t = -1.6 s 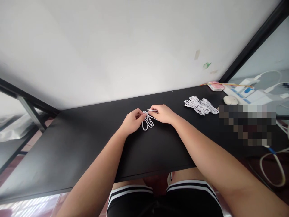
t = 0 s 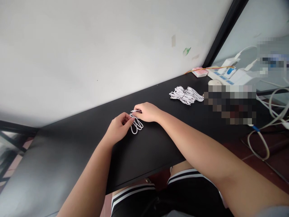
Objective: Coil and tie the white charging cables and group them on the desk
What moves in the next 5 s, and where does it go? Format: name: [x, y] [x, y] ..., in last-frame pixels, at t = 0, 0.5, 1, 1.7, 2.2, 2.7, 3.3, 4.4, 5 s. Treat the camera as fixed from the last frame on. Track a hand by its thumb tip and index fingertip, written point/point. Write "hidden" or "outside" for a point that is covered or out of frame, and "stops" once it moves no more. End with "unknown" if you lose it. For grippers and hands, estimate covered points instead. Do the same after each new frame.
white charging cable: [136, 122] [136, 122] [136, 122] [130, 114] [120, 112] [125, 114] [124, 119] [121, 97] [125, 102]
left hand: [135, 119]/[131, 122] [135, 119]/[131, 122] [135, 118]/[132, 122] [121, 112]/[117, 113] [91, 108]/[95, 109] [86, 112]/[91, 114] [98, 113]/[93, 111] [79, 115]/[94, 103] [106, 109]/[107, 106]
right hand: [133, 113]/[136, 115] [133, 113]/[136, 115] [133, 112]/[137, 115] [139, 93]/[143, 101] [158, 81]/[154, 86] [166, 78]/[163, 83] [138, 98]/[144, 106] [149, 85]/[148, 94] [154, 81]/[148, 90]

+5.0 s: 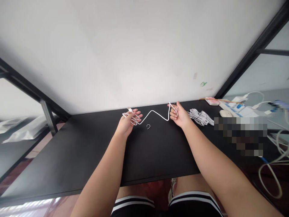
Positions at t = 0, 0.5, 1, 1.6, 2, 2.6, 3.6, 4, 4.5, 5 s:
white charging cable: [151, 111] [149, 115] [148, 116] [151, 118] [149, 118] [134, 116] [135, 117] [136, 117] [141, 116] [143, 118]
thin wire twist tie: [149, 126] [149, 126] [149, 126] [149, 126] [149, 126] hidden [146, 125] [151, 115] stops
left hand: [136, 113]/[137, 111] [135, 109]/[134, 115] [141, 115]/[136, 117] [143, 123]/[138, 126] [143, 116]/[137, 120] [142, 112]/[139, 117] unknown
right hand: [176, 100]/[170, 106] [173, 103]/[167, 107] [181, 100]/[175, 104] [187, 100]/[182, 103] [174, 101]/[167, 106] [138, 126]/[139, 125] [147, 125]/[149, 125] [152, 115]/[153, 116] [151, 115]/[152, 114] [151, 119]/[149, 119]

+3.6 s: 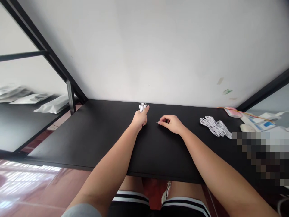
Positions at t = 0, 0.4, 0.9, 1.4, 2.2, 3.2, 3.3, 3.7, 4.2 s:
white charging cable: [148, 112] [148, 112] [154, 113] [156, 115] [155, 115] [155, 112] stops
thin wire twist tie: [158, 123] [164, 114] [164, 114] [163, 115] [162, 118] [163, 117] [163, 117] [162, 116] [164, 114]
right hand: [158, 123]/[160, 123] [165, 114]/[166, 115] [165, 113]/[164, 113] [163, 117]/[162, 117] [162, 121]/[159, 117] [162, 118]/[164, 119] [163, 118]/[164, 118] [164, 117]/[163, 118] [165, 115]/[164, 116]

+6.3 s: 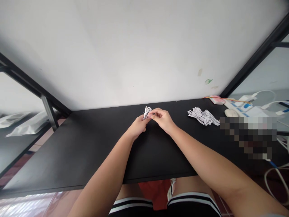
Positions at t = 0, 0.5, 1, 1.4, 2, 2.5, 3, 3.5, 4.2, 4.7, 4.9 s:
left hand: [152, 117]/[150, 120] [148, 112]/[149, 119] [147, 113]/[148, 120] [147, 111]/[147, 122] [148, 111]/[148, 122] [148, 113]/[148, 121] [149, 113]/[148, 121] [148, 113]/[147, 123] [148, 113]/[146, 123] stops

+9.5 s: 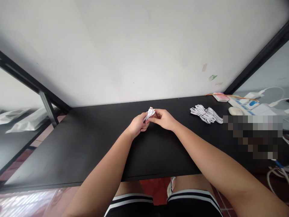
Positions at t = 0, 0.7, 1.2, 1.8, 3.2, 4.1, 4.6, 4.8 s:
right hand: [148, 119]/[148, 117] [148, 120]/[148, 122] [148, 120]/[149, 123] [148, 121]/[150, 123] [149, 119]/[150, 120] [149, 119]/[148, 116] [149, 120]/[150, 117] [149, 121]/[150, 118]

